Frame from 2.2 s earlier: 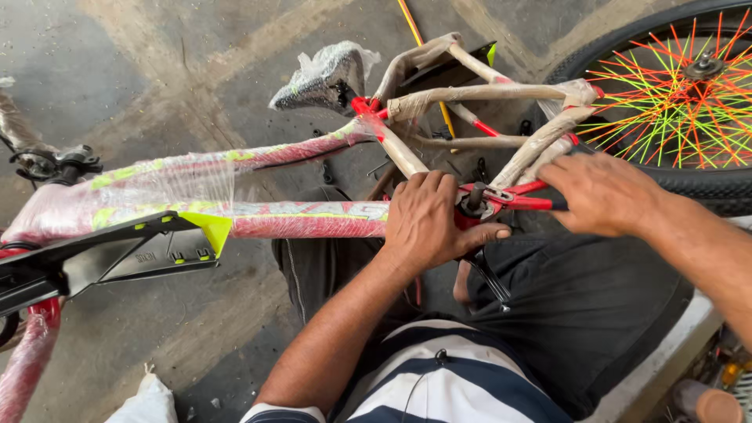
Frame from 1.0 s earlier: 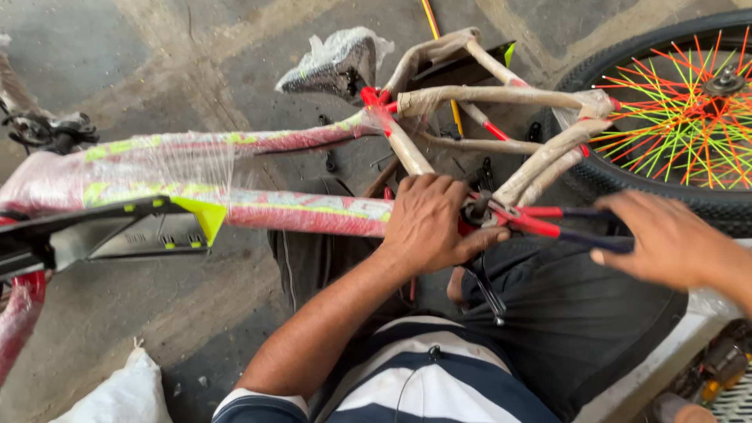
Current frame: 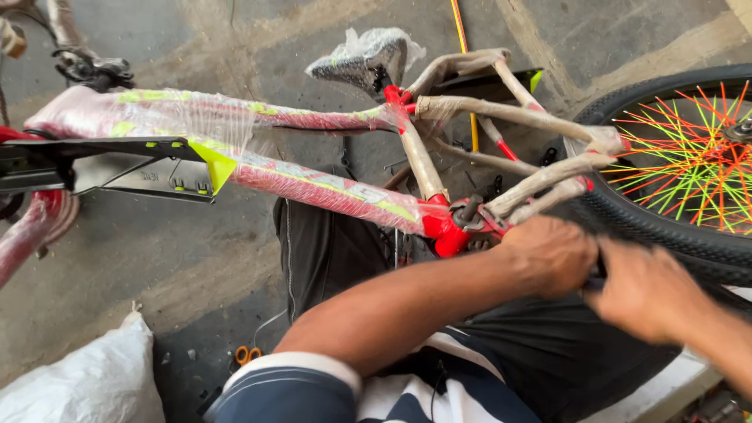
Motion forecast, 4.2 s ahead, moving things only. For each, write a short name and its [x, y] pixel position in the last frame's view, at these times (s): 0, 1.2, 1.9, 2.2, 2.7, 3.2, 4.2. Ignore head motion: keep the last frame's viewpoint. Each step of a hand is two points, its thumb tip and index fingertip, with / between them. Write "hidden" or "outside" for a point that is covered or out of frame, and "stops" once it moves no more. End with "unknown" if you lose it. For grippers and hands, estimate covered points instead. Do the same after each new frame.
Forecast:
red bicycle frame in protective wrap: [331, 193] [325, 194] [323, 194] [325, 199] [327, 183] [308, 186] [318, 198]
red pliers with dark grips: [535, 244] [526, 253] [525, 242] [524, 249] [525, 245] [612, 258] hidden
left hand: [581, 265]/[571, 260] [570, 270]/[557, 268] [566, 243]/[555, 239] [565, 253]/[555, 246] [558, 295]/[571, 251] [470, 213]/[467, 203] [359, 216]/[376, 199]
right hand: [585, 281]/[594, 244] [575, 301]/[587, 264] [568, 277]/[569, 229] [563, 280]/[572, 241] [568, 295]/[589, 255] [606, 314]/[613, 302] [517, 264]/[538, 224]

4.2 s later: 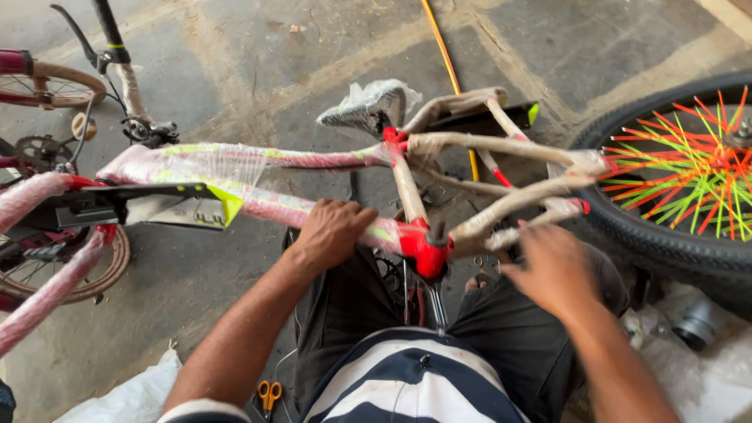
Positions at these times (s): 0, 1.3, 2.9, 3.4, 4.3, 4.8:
red bicycle frame in protective wrap: [320, 217] [262, 89] hidden hidden [275, 82] [261, 86]
left hand: [357, 232]/[370, 216] [341, 80]/[322, 24] unknown
right hand: [512, 272]/[526, 231] [460, 128]/[484, 68] [457, 208]/[458, 184] [453, 208]/[454, 183] [434, 185]/[444, 142] [356, 104]/[400, 44]

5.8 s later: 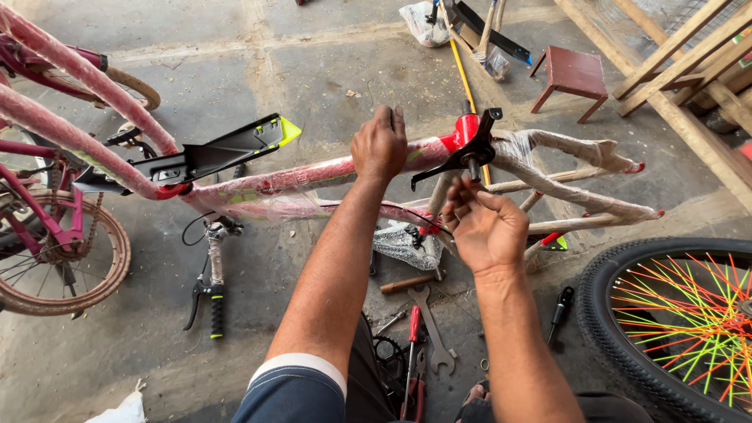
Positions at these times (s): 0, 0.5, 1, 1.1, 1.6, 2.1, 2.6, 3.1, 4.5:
red bicycle frame in protective wrap: [323, 174] [323, 174] [323, 175] [321, 174] [322, 199] [326, 215] [327, 222] [328, 224] [332, 205]
left hand: [399, 110]/[389, 124] [399, 112]/[389, 125] [399, 111]/[390, 123] [400, 112]/[391, 124] [420, 148]/[407, 162] [431, 170]/[416, 184] [436, 178]/[419, 192] [438, 183]/[421, 197] [425, 159]/[411, 173]
right hand: [482, 193]/[468, 179] [518, 178]/[462, 178] [525, 189]/[473, 192] [530, 195]/[484, 197] [562, 121]/[516, 138] [575, 138]/[516, 158] [563, 151]/[520, 174] [607, 135]/[526, 163] [549, 225]/[541, 173]

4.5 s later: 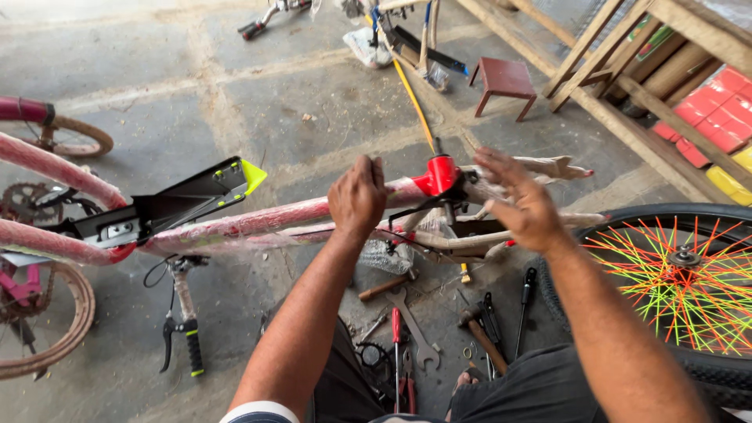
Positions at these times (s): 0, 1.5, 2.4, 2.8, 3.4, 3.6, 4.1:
red bicycle frame in protective wrap: [300, 213] [285, 188] [286, 187] [281, 189] stops
left hand: [378, 161]/[368, 175] [356, 131]/[348, 145] stops
right hand: [489, 202]/[475, 157] [437, 155]/[441, 108] [451, 138]/[457, 89] [443, 118]/[440, 85] [428, 99]/[434, 81] [420, 80]/[426, 75] [421, 61]/[432, 69]

